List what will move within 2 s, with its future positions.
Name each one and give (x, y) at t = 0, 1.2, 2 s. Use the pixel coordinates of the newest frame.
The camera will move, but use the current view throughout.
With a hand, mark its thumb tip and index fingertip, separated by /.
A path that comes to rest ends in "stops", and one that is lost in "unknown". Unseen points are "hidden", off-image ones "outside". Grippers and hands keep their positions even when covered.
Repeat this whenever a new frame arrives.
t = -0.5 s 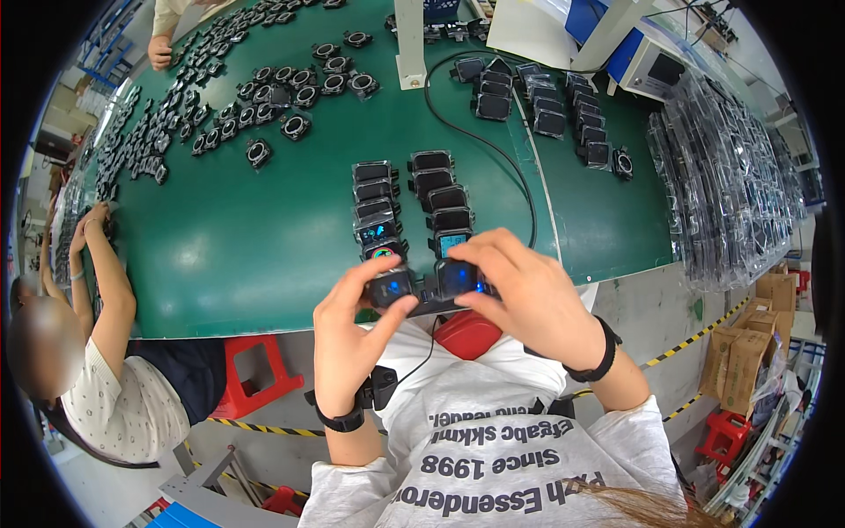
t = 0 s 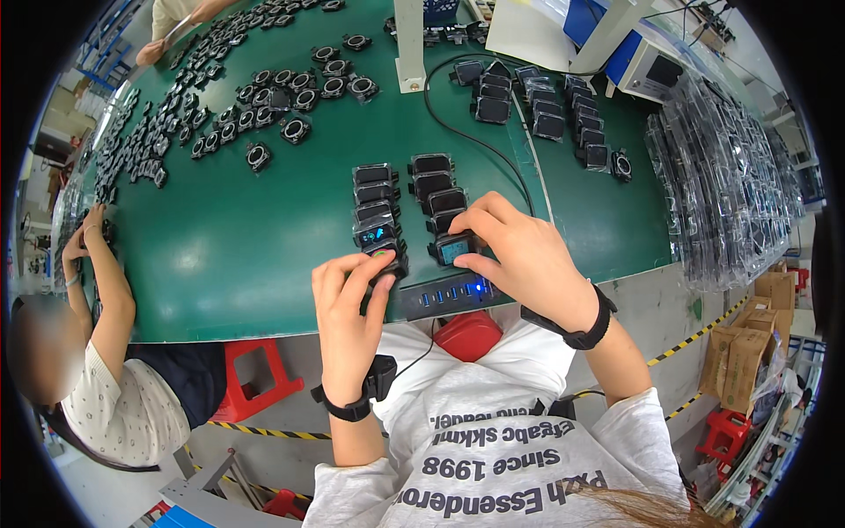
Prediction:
black smartwatch body: (491, 110) (435, 286) (422, 300)
black smartwatch body: (494, 92) (446, 275) (469, 271)
left hand: (386, 280)/(387, 256) (438, 299)/(408, 238) (433, 311)/(402, 282)
right hand: (465, 264)/(459, 227) (456, 302)/(428, 259) (477, 301)/(458, 246)

